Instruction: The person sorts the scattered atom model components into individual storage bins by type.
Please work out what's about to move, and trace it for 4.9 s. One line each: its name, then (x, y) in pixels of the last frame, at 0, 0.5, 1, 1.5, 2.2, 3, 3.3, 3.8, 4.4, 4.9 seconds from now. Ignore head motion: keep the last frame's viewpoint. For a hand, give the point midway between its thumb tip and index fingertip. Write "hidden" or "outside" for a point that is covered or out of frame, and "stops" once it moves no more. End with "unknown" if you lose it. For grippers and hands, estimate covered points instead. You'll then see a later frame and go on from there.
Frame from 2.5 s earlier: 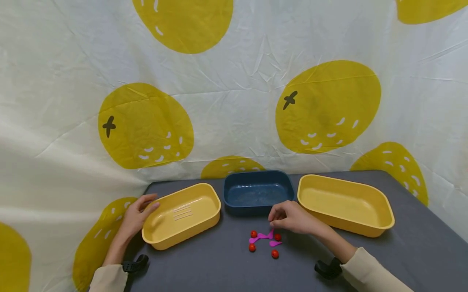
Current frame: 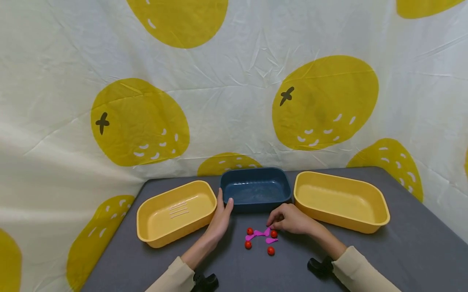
pink teardrop-shaped model piece: (268, 231) (268, 231) (267, 228) (267, 222) (266, 215) (267, 205) (266, 200) (261, 190) (250, 180) (245, 179)
right hand: (274, 227) (276, 229) (276, 225) (276, 220) (275, 213) (277, 204) (275, 198) (269, 186) (257, 176) (250, 174)

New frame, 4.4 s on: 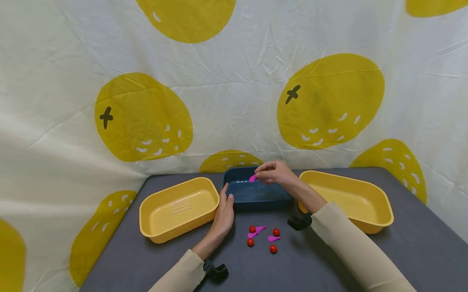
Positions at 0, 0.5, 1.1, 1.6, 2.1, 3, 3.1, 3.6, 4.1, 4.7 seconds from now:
pink teardrop-shaped model piece: (253, 178) (248, 176) (242, 179) (239, 185) (239, 189) (240, 192) stops
right hand: (261, 174) (253, 171) (247, 173) (244, 179) (244, 184) (245, 187) stops

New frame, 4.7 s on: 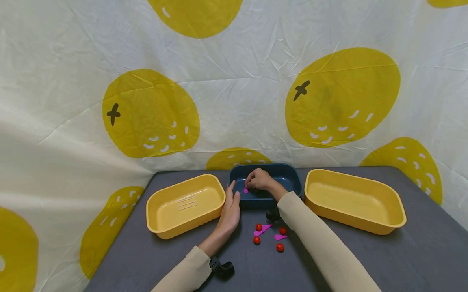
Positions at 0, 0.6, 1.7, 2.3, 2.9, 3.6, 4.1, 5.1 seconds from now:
right hand: (251, 188) (250, 187) (265, 180) (278, 201) (278, 216) (276, 224) stops

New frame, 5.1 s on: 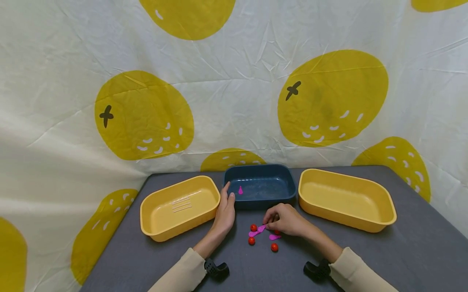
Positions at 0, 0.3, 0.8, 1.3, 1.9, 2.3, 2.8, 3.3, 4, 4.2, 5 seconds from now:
pink teardrop-shaped model piece: (262, 229) (263, 227) (263, 226) (265, 224) (266, 222) (266, 220) (265, 212) (260, 199) (254, 187) (252, 186) (250, 186)
right hand: (270, 227) (271, 226) (271, 224) (270, 219) (269, 216) (269, 215) (268, 207) (263, 195) (257, 183) stops

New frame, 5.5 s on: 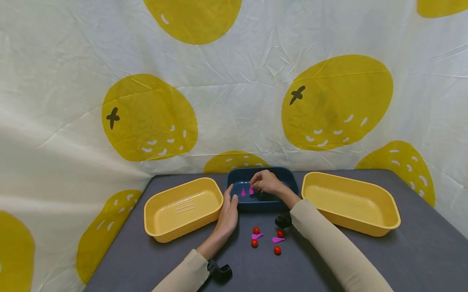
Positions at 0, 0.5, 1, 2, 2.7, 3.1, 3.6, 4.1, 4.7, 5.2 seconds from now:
right hand: (256, 186) (256, 188) (256, 189) (256, 190) (256, 190) (256, 190) (258, 189) (260, 187) (264, 196) (267, 221)

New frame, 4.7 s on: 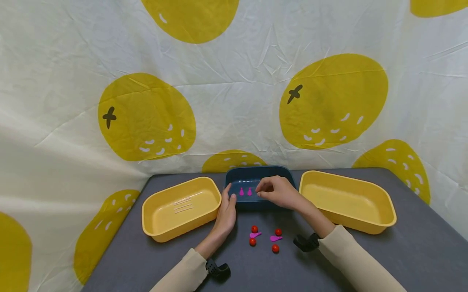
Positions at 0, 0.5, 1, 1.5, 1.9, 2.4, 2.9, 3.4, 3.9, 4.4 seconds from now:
pink teardrop-shaped model piece: (254, 235) (254, 235) (254, 235) (254, 235) (254, 235) (254, 235) (255, 236) (257, 235) (259, 234) (262, 229)
right hand: (262, 195) (266, 221) (266, 230) (265, 234) (264, 235) (264, 235) (263, 236) (264, 234) (266, 231) (266, 224)

